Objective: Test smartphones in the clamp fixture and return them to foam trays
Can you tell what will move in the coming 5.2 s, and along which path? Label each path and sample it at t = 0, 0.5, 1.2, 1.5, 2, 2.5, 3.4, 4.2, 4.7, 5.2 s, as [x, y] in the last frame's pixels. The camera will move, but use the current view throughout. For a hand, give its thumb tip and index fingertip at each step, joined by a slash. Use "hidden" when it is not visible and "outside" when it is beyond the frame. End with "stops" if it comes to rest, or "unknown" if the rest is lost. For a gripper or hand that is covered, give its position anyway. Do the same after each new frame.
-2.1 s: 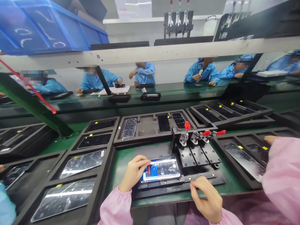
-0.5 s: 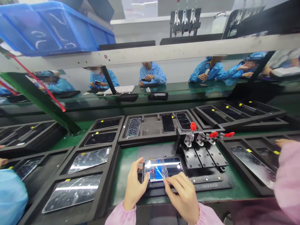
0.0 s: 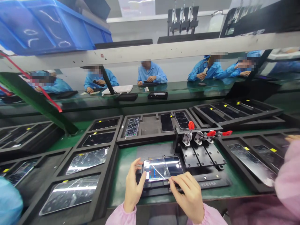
smartphone with test screen: [163, 169] [170, 168] [171, 168] [170, 169] [170, 168] [170, 168] stops
black sliding phone carriage: [163, 174] [174, 173] [176, 174] stops
red-handled toggle clamp: [188, 134] [188, 134] [188, 134] [188, 134] [188, 134] [190, 141] stops
left hand: [144, 171]/[140, 160] [155, 173]/[150, 160] [151, 171]/[150, 156] [151, 172]/[148, 159] [164, 171]/[157, 160] [158, 168]/[154, 156] [156, 168]/[156, 155] [155, 169]/[153, 158] stops
right hand: [174, 182]/[172, 182] [175, 182]/[174, 183] [178, 185]/[176, 184] [176, 184]/[174, 184] [183, 179]/[183, 168] [195, 156]/[195, 149] [216, 185]/[207, 177] [215, 179]/[211, 178] [210, 179]/[207, 181] [210, 180]/[206, 181]

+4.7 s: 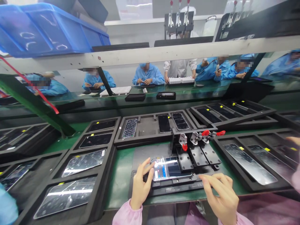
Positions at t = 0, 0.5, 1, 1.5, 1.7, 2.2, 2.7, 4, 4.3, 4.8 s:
smartphone with test screen: [169, 168] [169, 168] [169, 168] [169, 168] [169, 168] [169, 168] [169, 168] [177, 167] stops
black sliding phone carriage: [172, 173] [172, 173] [172, 173] [172, 173] [172, 173] [172, 173] [174, 174] [183, 173] stops
red-handled toggle clamp: [183, 142] [183, 142] [183, 142] [183, 142] [183, 142] [184, 142] [184, 134] stops
left hand: [152, 170]/[150, 160] [153, 170]/[150, 160] [153, 170]/[151, 160] [153, 170]/[151, 160] [153, 170]/[151, 160] [152, 171]/[151, 161] [154, 171]/[152, 162] [165, 169]/[162, 161] [165, 168]/[163, 159] [164, 166]/[164, 155]
right hand: [205, 179]/[202, 180] [204, 180]/[201, 180] [202, 175]/[200, 177] [198, 167]/[198, 169] [194, 160]/[195, 161] [185, 150]/[190, 153] [216, 154]/[222, 163] [205, 136]/[204, 125] [202, 157]/[200, 148] [212, 161]/[207, 153]

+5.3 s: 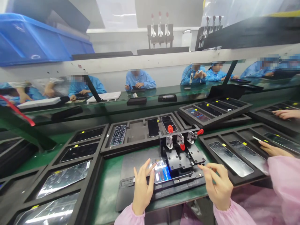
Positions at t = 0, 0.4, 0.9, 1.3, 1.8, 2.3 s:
right hand: [206, 170]/[200, 166] [199, 167]/[196, 165] [192, 161]/[189, 160] [188, 157]/[187, 153] [186, 153]/[187, 151] [182, 149]/[186, 150]

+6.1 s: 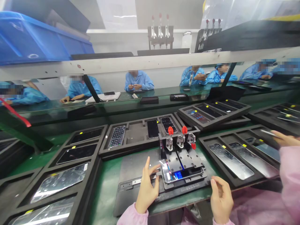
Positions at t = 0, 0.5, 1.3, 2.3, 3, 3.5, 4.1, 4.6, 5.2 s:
smartphone with test screen: [180, 171] [180, 171] [180, 171] [147, 179] [135, 183] [135, 183] [135, 183] [133, 184] [130, 130]
black sliding phone carriage: [181, 176] [181, 176] [181, 176] [147, 185] [132, 189] stops
left hand: [158, 176]/[148, 158] [157, 175]/[148, 158] [158, 175]/[149, 158] [118, 188]/[111, 170] [105, 193]/[98, 179] [106, 193]/[100, 181] [105, 194]/[99, 181] [104, 195]/[98, 182] [104, 196]/[103, 184]
right hand: [213, 182]/[213, 179] [212, 181]/[212, 179] [201, 156]/[205, 149] [210, 192]/[218, 207] [149, 179]/[147, 179] [151, 173]/[147, 165] [150, 175]/[145, 166] [129, 204]/[120, 171] [124, 128]/[134, 117]

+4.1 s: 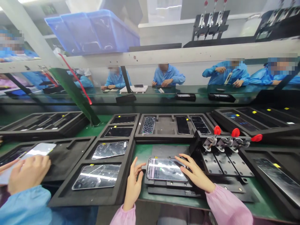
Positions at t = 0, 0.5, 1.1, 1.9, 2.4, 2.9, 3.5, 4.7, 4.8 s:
smartphone with test screen: [167, 170] [165, 170] [164, 120] [164, 126] stops
smartphone with yellow sticker: [182, 125] [182, 125] [182, 125] [176, 119] [172, 115] [174, 123] [177, 137] [164, 168] [165, 168]
left hand: [142, 170]/[136, 158] [141, 170]/[135, 158] [142, 171]/[139, 161] [19, 149]/[30, 136] [142, 170]/[138, 159] [144, 162]/[139, 152] [168, 166]/[169, 151] [147, 174]/[144, 162] [148, 175]/[145, 162]
right hand: [183, 167]/[177, 158] [163, 185]/[155, 154] [159, 117]/[168, 109] unknown

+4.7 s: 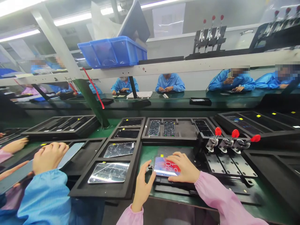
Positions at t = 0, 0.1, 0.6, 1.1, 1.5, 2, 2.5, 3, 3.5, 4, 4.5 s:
smartphone with yellow sticker: [170, 167] [170, 167] [171, 168] [172, 167] [172, 167] [173, 167] [173, 167] [173, 167] [173, 167] [174, 168] [192, 168]
black sliding phone carriage: [172, 173] [172, 173] [172, 173] [172, 173] [172, 173] [172, 173] [172, 173] [172, 173] [172, 173] [174, 172] [193, 172]
left hand: [154, 172]/[151, 161] [155, 173]/[151, 161] [156, 173]/[151, 160] [155, 174]/[150, 160] [156, 174]/[150, 161] [157, 174]/[150, 160] [155, 167]/[151, 156] [161, 153]/[162, 153] [162, 153]/[163, 156] [162, 153]/[163, 156] [175, 154]/[176, 153]
right hand: [171, 182]/[166, 160] [170, 182]/[166, 160] [178, 185]/[176, 155] [184, 184]/[185, 162] [179, 190]/[178, 167] [183, 183]/[187, 165] [186, 204]/[186, 194] [188, 174]/[189, 161] [190, 175]/[191, 160] [191, 180]/[194, 165] [223, 199]/[221, 192]

